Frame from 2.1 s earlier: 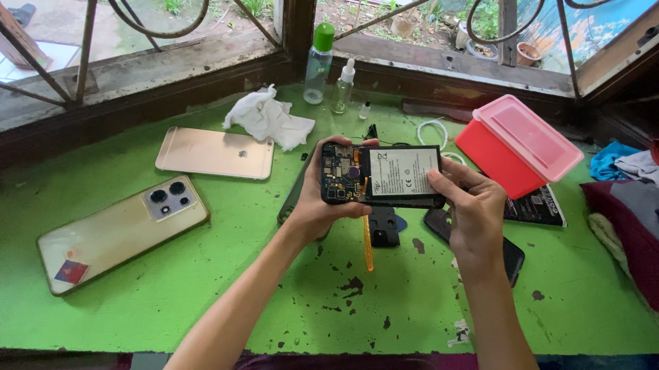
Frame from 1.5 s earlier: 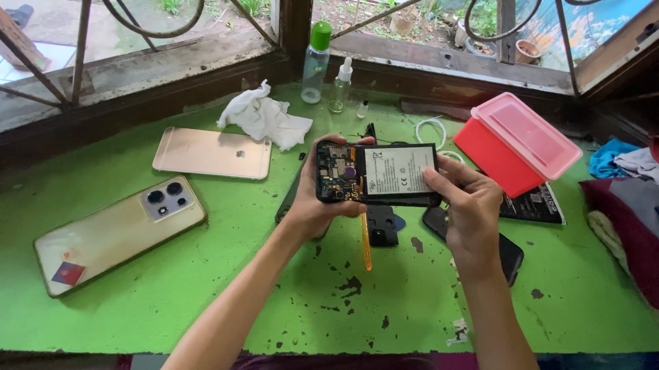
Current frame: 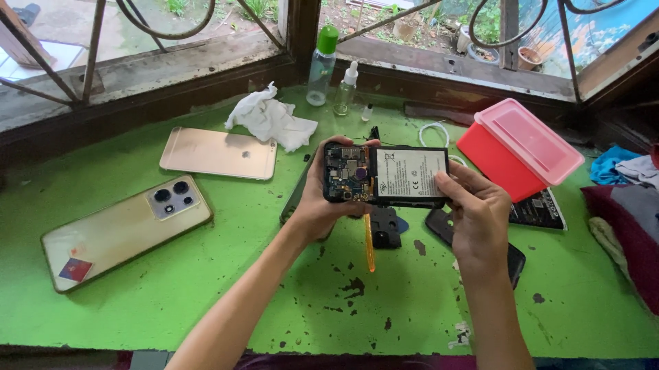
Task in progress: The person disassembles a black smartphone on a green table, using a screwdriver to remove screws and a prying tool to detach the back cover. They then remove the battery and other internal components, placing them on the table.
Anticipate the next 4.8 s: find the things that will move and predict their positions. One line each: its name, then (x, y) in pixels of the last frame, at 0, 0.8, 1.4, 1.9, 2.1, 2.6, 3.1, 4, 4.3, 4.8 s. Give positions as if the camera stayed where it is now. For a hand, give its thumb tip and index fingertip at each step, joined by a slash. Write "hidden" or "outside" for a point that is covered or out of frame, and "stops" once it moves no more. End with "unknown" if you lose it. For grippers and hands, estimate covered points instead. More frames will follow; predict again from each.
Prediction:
black smartphone frame: (373, 175) (373, 174) (375, 174) (374, 175) (375, 175) (377, 179) (367, 162) (356, 149) stops
battery with attached circuit board: (403, 174) (402, 178) (404, 174) (408, 165) (408, 161) (403, 146) (440, 148) (438, 202) (425, 205) (400, 205)
small black screwdriver: hidden hidden hidden (464, 200) (464, 197) (465, 181) (503, 188) (500, 234) (482, 234) (453, 231)
left hand: (374, 210)/(349, 143) (375, 205)/(348, 142) (375, 208)/(349, 142) (369, 208)/(344, 144) (369, 208)/(344, 146) (368, 207)/(343, 145) (361, 201)/(334, 141) (353, 184)/(317, 122) stops
right hand: (437, 177)/(446, 162) (437, 178)/(442, 167) (445, 174)/(442, 166) (451, 165)/(446, 160) (452, 158)/(445, 155) (449, 142)/(447, 139) (491, 143)/(486, 141) (482, 198)/(477, 192) (465, 203)/(461, 196) (433, 201)/(429, 194)

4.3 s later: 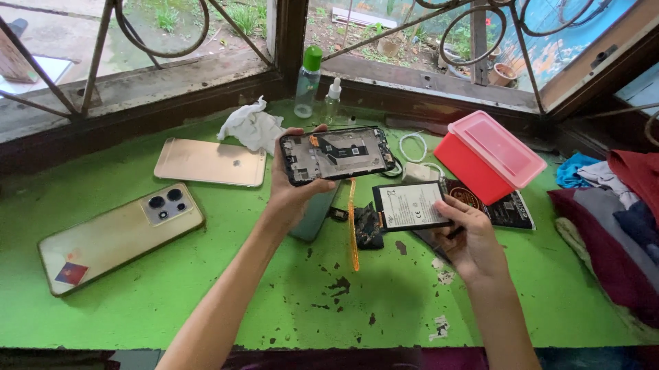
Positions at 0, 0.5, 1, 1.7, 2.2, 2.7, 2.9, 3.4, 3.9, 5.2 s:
black smartphone frame: (338, 154) (338, 155) (341, 158) (346, 161) (348, 164) (348, 163) (349, 165) (350, 167) stops
battery with attached circuit board: (404, 208) (382, 208) (382, 216) (384, 227) (380, 228) (376, 227) (376, 227) (373, 230) (371, 233) (369, 234)
small black screwdriver: (455, 232) (430, 230) (429, 237) (436, 247) (432, 247) (429, 246) hidden hidden hidden hidden
left hand: (335, 185)/(301, 131) (335, 185)/(300, 131) (337, 189)/(303, 134) (341, 194)/(309, 136) (341, 198)/(314, 140) (344, 197)/(315, 138) (340, 199)/(315, 140) (342, 202)/(316, 141) stops
right hand: (439, 204)/(436, 199) (411, 203)/(408, 198) (413, 211)/(410, 208) (415, 224)/(415, 219) (409, 226)/(410, 219) (403, 224)/(404, 220) (402, 224)/(405, 219) (402, 233)/(408, 225) (395, 242)/(404, 229) (405, 216)/(394, 210)

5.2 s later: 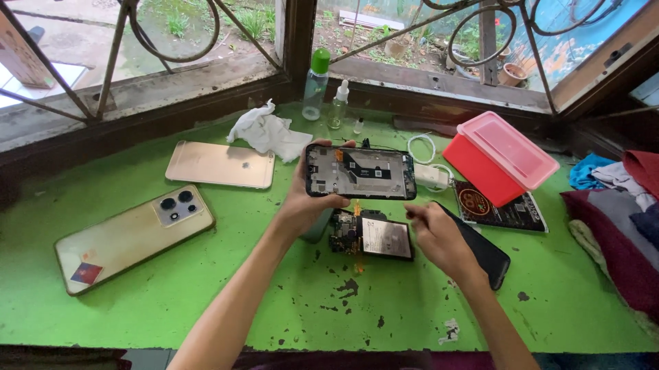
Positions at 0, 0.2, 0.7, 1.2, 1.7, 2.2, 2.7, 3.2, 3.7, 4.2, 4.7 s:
black smartphone frame: (360, 172) (360, 171) (359, 172) (361, 174) (362, 173) (366, 179) (368, 180) (369, 179) (371, 177) (376, 171) (376, 175)
left hand: (346, 206)/(327, 145) (345, 207)/(325, 145) (346, 205)/(327, 145) (349, 208)/(328, 146) (351, 208)/(330, 146) (354, 214)/(336, 149) (355, 215)/(340, 149) (353, 211)/(338, 146) (356, 207)/(343, 164) (367, 198)/(366, 194) (365, 221)/(359, 233)
right hand: (412, 219)/(401, 212) (394, 207)/(387, 203) (381, 212)/(379, 204) (383, 211)/(380, 204) (384, 210)/(389, 191) (402, 214)/(424, 148) (393, 222)/(413, 157) (392, 217)/(410, 157) (394, 211)/(412, 152) (400, 206)/(419, 156) (403, 211)/(420, 158)

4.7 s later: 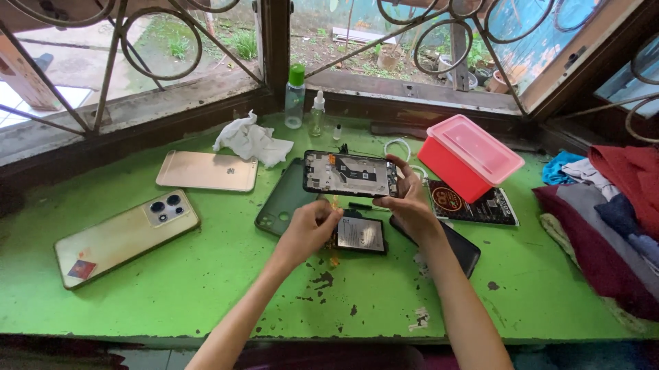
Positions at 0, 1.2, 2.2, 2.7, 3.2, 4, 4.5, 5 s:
gold phone in clear case: (127, 238) (127, 238) (133, 240) (172, 200) (153, 220) (165, 229) (169, 231) (175, 237)
left hand: (339, 217)/(335, 229) (230, 238)/(220, 212) (199, 228)/(169, 192) (198, 190)/(171, 196) (170, 150)/(174, 206) (165, 166)/(178, 203) (189, 180)/(155, 220) (208, 219)/(146, 201)

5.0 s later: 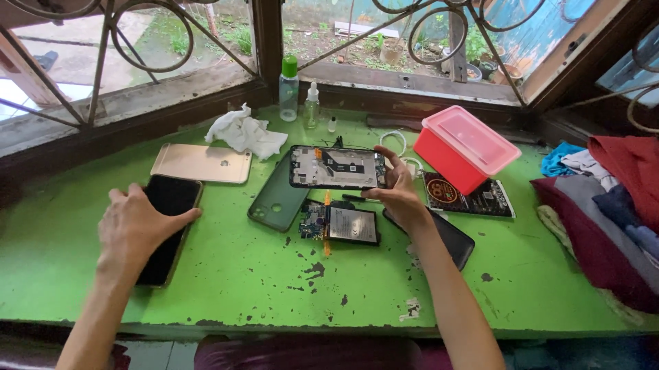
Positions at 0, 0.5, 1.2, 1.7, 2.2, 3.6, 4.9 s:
black smartphone frame: (338, 169) (338, 169) (338, 167) (338, 170) (335, 171) (335, 171) (300, 144)
left hand: (199, 212)/(138, 195) (201, 212)/(147, 210) (316, 211)/(280, 137) (313, 199)/(294, 136) (310, 196)/(300, 140) (305, 196)/(300, 148) (282, 179)/(260, 130)
right hand: (363, 195)/(373, 150) (362, 195)/(374, 151) (370, 201)/(382, 155) (369, 203)/(380, 158) (371, 205)/(382, 159) (405, 155)/(376, 145) (389, 174)/(387, 170)

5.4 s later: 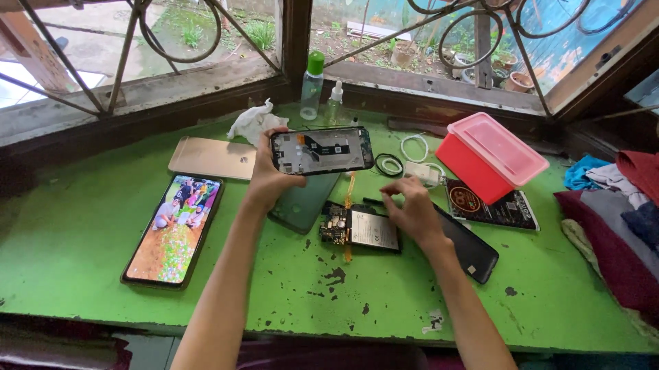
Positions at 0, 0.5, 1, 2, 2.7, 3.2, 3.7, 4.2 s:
black smartphone frame: (322, 151) (321, 159) (322, 159) (319, 154) (322, 156) (327, 161) stops
orange toothbrush: (348, 203) (348, 203) (350, 196) (348, 204) (350, 194) (356, 190) (380, 166) (401, 170)
right hand: (385, 196)/(381, 193) (347, 206)/(348, 196) (342, 203)/(344, 199) (349, 200)/(347, 188) (350, 191)/(357, 180) (362, 184)/(370, 174) (383, 171)/(390, 165) (407, 163)/(409, 160)

